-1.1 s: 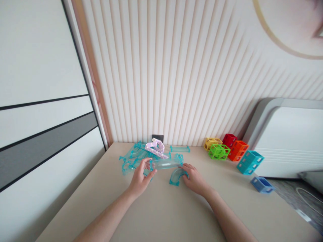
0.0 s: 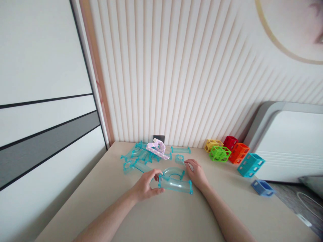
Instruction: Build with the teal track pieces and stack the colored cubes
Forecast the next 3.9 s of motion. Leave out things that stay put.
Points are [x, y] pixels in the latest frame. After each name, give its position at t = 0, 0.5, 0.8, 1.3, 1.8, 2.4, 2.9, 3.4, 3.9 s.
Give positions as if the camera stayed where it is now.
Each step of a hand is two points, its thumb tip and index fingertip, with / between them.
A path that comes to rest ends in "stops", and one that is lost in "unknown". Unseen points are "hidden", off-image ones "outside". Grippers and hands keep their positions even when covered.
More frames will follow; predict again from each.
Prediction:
wavy teal track half: [176, 185] [176, 198] [178, 201] stops
wavy teal track half: [132, 153] [132, 153] [132, 153] [132, 153] [131, 152] [128, 145] [128, 143] stops
left hand: [164, 191]/[162, 176] [163, 197]/[163, 185] [164, 205]/[163, 189] [128, 153]/[128, 149] [127, 155]/[125, 153] [124, 151]/[123, 145] [125, 150]/[123, 145] [125, 150]/[121, 145] [123, 149]/[120, 147]

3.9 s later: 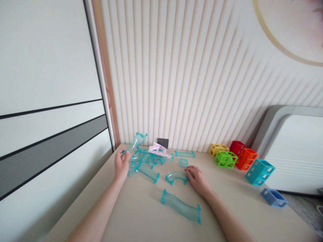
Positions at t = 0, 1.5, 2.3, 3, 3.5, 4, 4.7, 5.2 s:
wavy teal track half: [181, 206] [181, 192] [176, 177] [180, 181] [177, 183] [171, 184] [172, 178] [173, 178]
wavy teal track half: [133, 144] [155, 155] [168, 163] [172, 167] [166, 159] [154, 156] [171, 167] [171, 169]
left hand: [128, 151]/[125, 149] [152, 168]/[155, 162] [163, 180]/[167, 177] [164, 183]/[168, 175] [154, 167]/[157, 164] [144, 158]/[145, 159] [159, 171]/[162, 173] [159, 176]/[162, 174]
right hand: [187, 171]/[184, 172] [176, 182]/[172, 170] [176, 163]/[176, 162] [181, 164]/[177, 170] [177, 166]/[174, 163] [166, 176]/[165, 175] [170, 180]/[162, 174] [170, 179]/[163, 173]

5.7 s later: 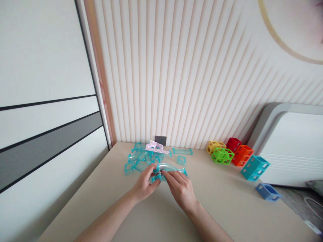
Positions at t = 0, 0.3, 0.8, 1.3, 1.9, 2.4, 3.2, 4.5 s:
wavy teal track half: [170, 175] [170, 173] [170, 173] [162, 162] [163, 165] [164, 172] [164, 172] [161, 166]
wavy teal track half: [170, 168] [170, 168] [170, 169] [162, 159] [163, 162] [164, 169] [163, 169] [161, 164]
left hand: [160, 178]/[161, 170] [160, 177]/[161, 169] [161, 177]/[165, 168] [152, 165]/[153, 159] [157, 169]/[158, 161] [160, 175]/[162, 169] [159, 174]/[162, 168] [156, 167]/[155, 161]
right hand: [167, 177]/[161, 172] [167, 177]/[161, 171] [168, 177]/[161, 172] [173, 170]/[177, 160] [175, 169]/[179, 158] [181, 164]/[179, 157] [182, 163]/[180, 155] [180, 162]/[177, 158]

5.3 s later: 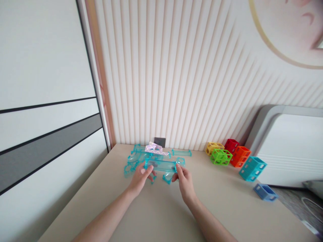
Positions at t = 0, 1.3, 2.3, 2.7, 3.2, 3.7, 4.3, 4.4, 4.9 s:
wavy teal track half: [161, 167] [163, 165] [157, 160] [159, 163] [158, 161] [165, 164] [195, 154] [193, 153] [192, 150]
wavy teal track half: [161, 165] [163, 162] [157, 158] [159, 160] [158, 159] [165, 162] [195, 152] [194, 152] [192, 149]
straight teal track half: [182, 153] [182, 153] [182, 153] [183, 161] [181, 167] stops
left hand: [153, 165]/[153, 167] [153, 165]/[149, 155] [153, 164]/[146, 159] [155, 167]/[148, 160] [154, 166]/[149, 160] [158, 172]/[155, 162] [160, 180]/[166, 177] [160, 181]/[166, 180] [160, 182]/[166, 181]
right hand: [177, 163]/[174, 176] [172, 169]/[176, 159] [174, 159]/[176, 152] [177, 167]/[176, 158] [178, 173]/[178, 163] [168, 171]/[164, 167] [199, 156]/[195, 156] [198, 156]/[195, 156] [196, 153]/[193, 152]

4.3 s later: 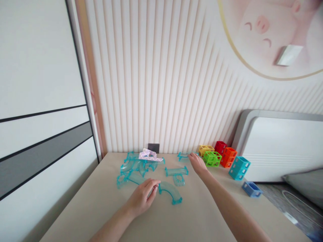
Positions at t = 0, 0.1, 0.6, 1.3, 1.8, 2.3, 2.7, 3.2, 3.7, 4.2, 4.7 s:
straight teal track half: [177, 171] [177, 171] [177, 171] [175, 171] [178, 170] [178, 170] [179, 168] [180, 165] [180, 163] [168, 168] [161, 175]
straight teal track half: [135, 179] [135, 179] [135, 179] [135, 179] [135, 179] [144, 182] [144, 183] [145, 180] [137, 173] [150, 176] [159, 180]
left hand: [155, 188]/[161, 184] [155, 189]/[162, 186] [155, 190]/[161, 188] [156, 192]/[163, 184] [157, 192]/[160, 193] [149, 187]/[150, 175] [151, 191]/[150, 181] [153, 185]/[148, 178] [143, 178]/[138, 169] [141, 170]/[139, 161] [149, 176]/[148, 163]
right hand: [192, 159]/[188, 159] [191, 160]/[188, 160] [189, 156]/[186, 156] [181, 167]/[178, 166] [189, 172]/[182, 168] [186, 173]/[184, 168] [188, 171]/[184, 167] [188, 169]/[184, 165] [188, 167]/[186, 164] [177, 173]/[174, 169] [171, 181]/[167, 176]

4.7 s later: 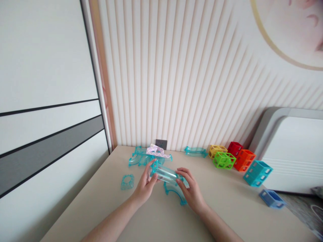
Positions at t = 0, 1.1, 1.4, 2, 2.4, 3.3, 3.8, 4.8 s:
left hand: [156, 172]/[155, 159] [154, 173]/[155, 162] [150, 168]/[152, 159] [151, 170]/[153, 160] [151, 171]/[154, 161] [159, 181]/[158, 168] [158, 178]/[157, 166] [155, 176]/[158, 166]
right hand: [178, 179]/[174, 174] [178, 181]/[177, 169] [180, 179]/[178, 165] [181, 181]/[175, 170] [182, 180]/[177, 170] [185, 181]/[181, 170] [196, 170]/[188, 162] [170, 151]/[169, 152]

